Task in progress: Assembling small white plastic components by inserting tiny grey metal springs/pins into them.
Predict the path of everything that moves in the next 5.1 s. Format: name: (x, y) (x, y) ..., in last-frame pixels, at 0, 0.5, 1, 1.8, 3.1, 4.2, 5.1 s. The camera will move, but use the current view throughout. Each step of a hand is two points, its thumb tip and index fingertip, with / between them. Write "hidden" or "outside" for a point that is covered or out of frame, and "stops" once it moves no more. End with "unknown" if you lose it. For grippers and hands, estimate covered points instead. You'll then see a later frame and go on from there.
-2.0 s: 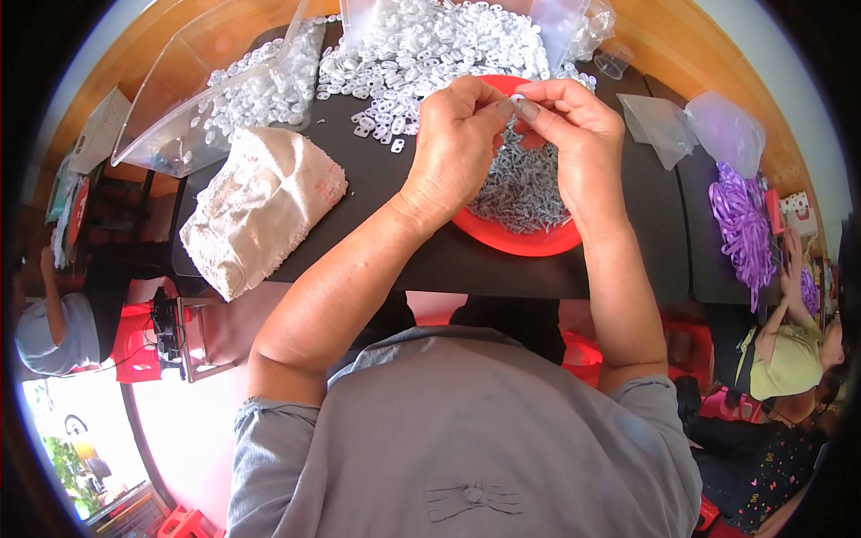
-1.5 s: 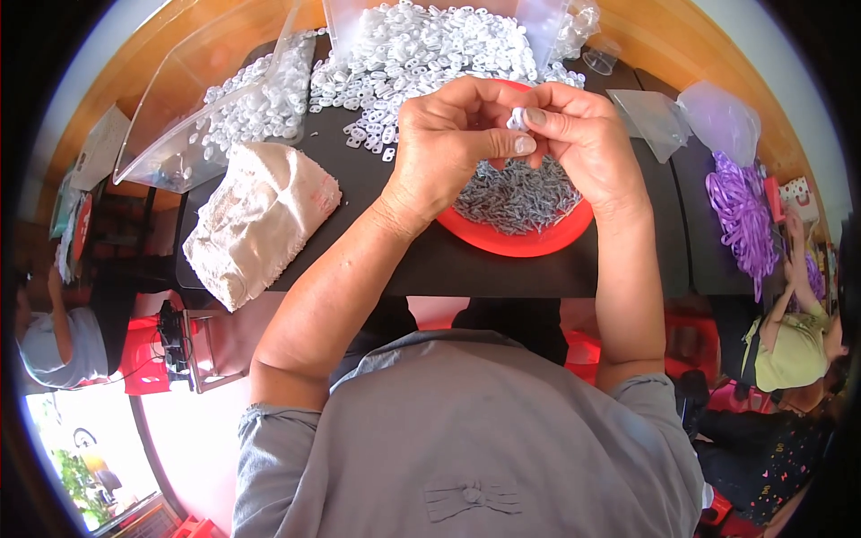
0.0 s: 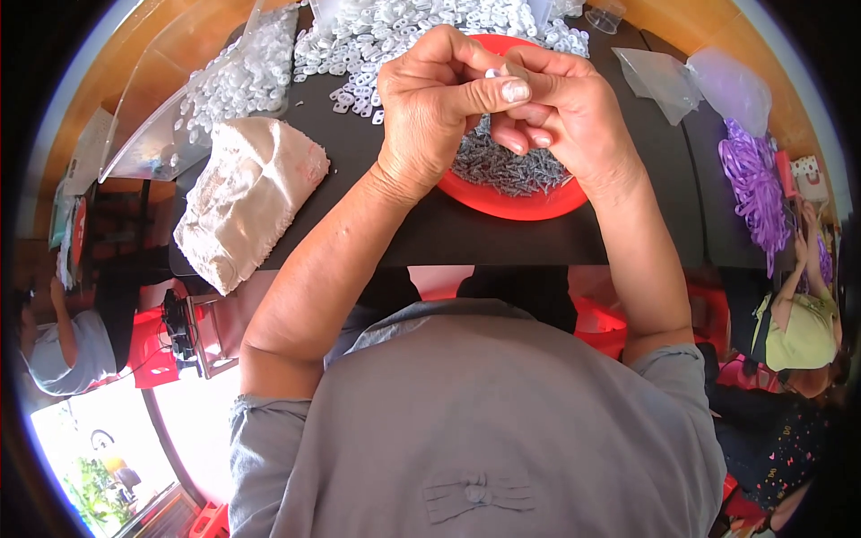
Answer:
small white plastic component: (492, 75) (496, 51) (508, 67) (511, 77) hidden hidden hidden
small white plastic base piece: hidden hidden hidden hidden hidden (493, 74) (475, 72)
left hand: (524, 83)/(497, 77) (501, 57)/(485, 49) (523, 89)/(507, 55) (526, 93)/(501, 71) (388, 115)/(377, 106) (495, 75)/(488, 81) (481, 77)/(484, 85)
right hand: (515, 65)/(504, 93) (524, 45)/(504, 61) (524, 50)/(511, 66) (524, 55)/(516, 76) (503, 106)/(506, 107) (501, 65)/(496, 60) (494, 74)/(486, 67)

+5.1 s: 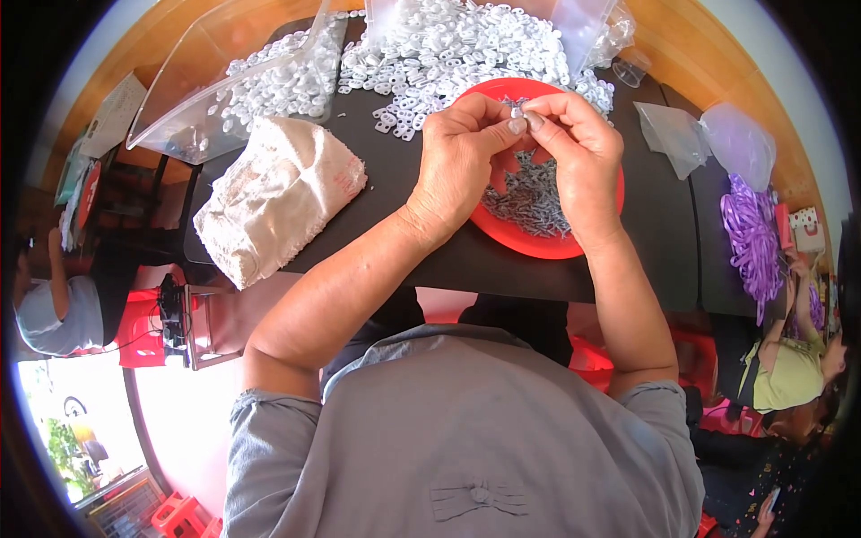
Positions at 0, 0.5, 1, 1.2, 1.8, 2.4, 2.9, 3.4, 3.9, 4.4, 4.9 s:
small white plastic base piece: (517, 114) (517, 119) (518, 122) (517, 122) (510, 118) (505, 121) hidden hidden hidden (503, 108) (494, 104)
small white plastic cap: hidden hidden hidden hidden hidden hidden hidden hidden (511, 50) (538, 105) (528, 110)
left hand: (522, 120)/(522, 128) (509, 115)/(515, 132) (514, 119)/(515, 127) (513, 119)/(514, 128) (508, 115)/(508, 125) (500, 118)/(502, 128) (512, 130)/(509, 137) (513, 137)/(508, 144) (505, 121)/(502, 130) (497, 108)/(498, 117) (488, 103)/(491, 112)
right hand: (533, 118)/(526, 111) (525, 122)/(518, 116) (531, 120)/(523, 112) (533, 118)/(526, 114) (530, 120)/(527, 120) (516, 124)/(513, 128) (541, 77)/(541, 75) (495, 56)/(496, 51) (508, 56)/(513, 55) (548, 109)/(540, 94) (535, 119)/(526, 99)

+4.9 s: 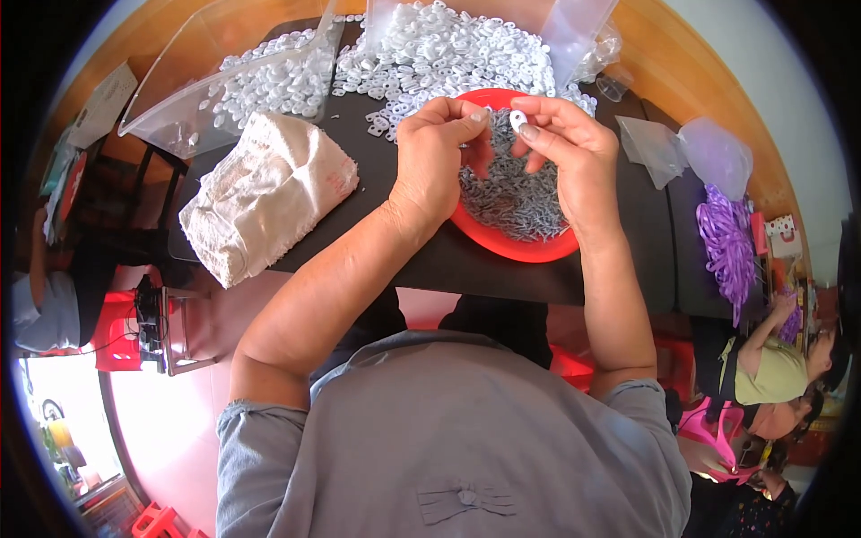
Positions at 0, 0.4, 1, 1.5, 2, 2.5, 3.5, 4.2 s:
small white plastic base piece: (486, 113) (484, 99) (493, 106) (482, 105) (499, 114) (496, 115) (510, 120) hidden
small white plastic cap: (518, 120) hidden hidden hidden (523, 116) (520, 117) (520, 117) (521, 151)
left hand: (480, 111)/(482, 120) (466, 97)/(484, 103) (472, 99)/(486, 107) (466, 101)/(479, 108) (493, 116)/(492, 122) (491, 117)/(491, 122) (508, 125)/(503, 116) (533, 169)/(526, 139)
right hand: (524, 128)/(517, 109) (481, 151)/(473, 139) (466, 160)/(470, 149) (470, 157)/(471, 151) (536, 118)/(523, 117) (531, 120)/(521, 117) (532, 121)/(520, 123) (534, 140)/(521, 154)

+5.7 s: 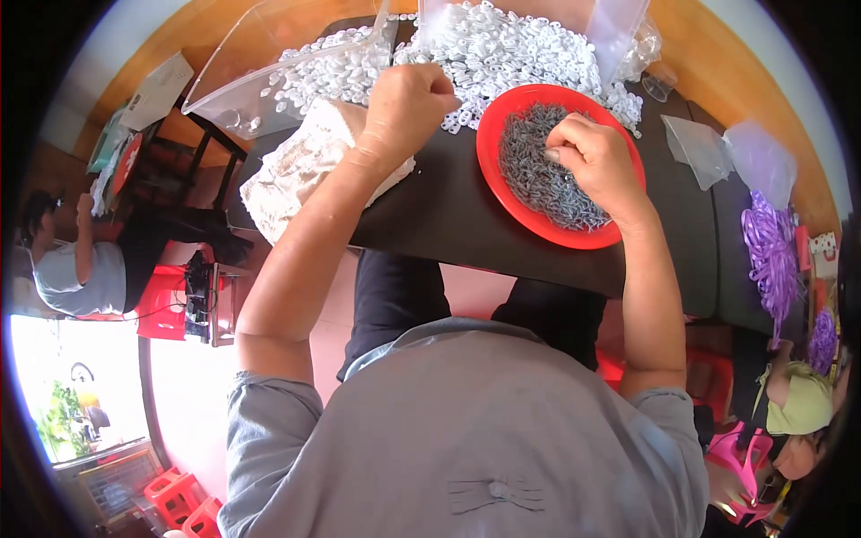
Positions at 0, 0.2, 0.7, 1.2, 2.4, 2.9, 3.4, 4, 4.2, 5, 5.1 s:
small white plastic base piece: hidden hidden hidden (524, 172) hidden hidden hidden hidden (574, 131) (562, 110) (562, 112)
left hand: (452, 96)/(444, 90) (457, 129)/(447, 115) (445, 119)/(445, 110) (543, 132)/(543, 132) (520, 173)/(520, 161) (526, 139)/(526, 134) (549, 187)/(550, 171) (566, 131)/(559, 124) (570, 140)/(563, 111) (555, 118)/(555, 122) (557, 116)/(559, 121)
right hand: (556, 153)/(560, 149) (563, 150)/(562, 145) (565, 136)/(553, 119) (582, 123)/(575, 95) (563, 118)/(562, 116) (566, 120)/(566, 118) (576, 112)/(576, 112) (584, 110)/(581, 110) (582, 112)/(580, 111) (572, 116)/(573, 110) (571, 115)/(571, 111)

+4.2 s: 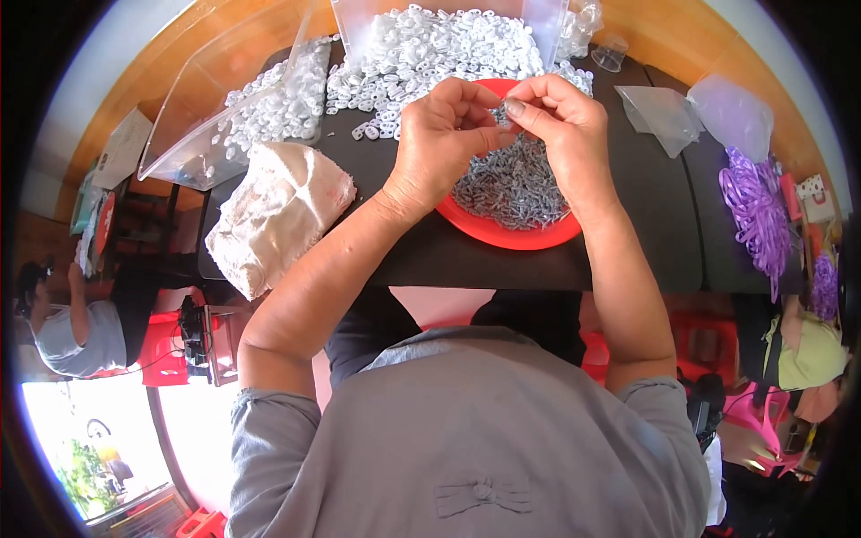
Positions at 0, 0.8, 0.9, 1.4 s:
small white plastic base piece: (506, 125) (488, 106) (487, 108) (476, 105)
left hand: (507, 135)/(495, 105) (485, 115)/(487, 119) (486, 113)/(491, 118) (473, 105)/(478, 113)

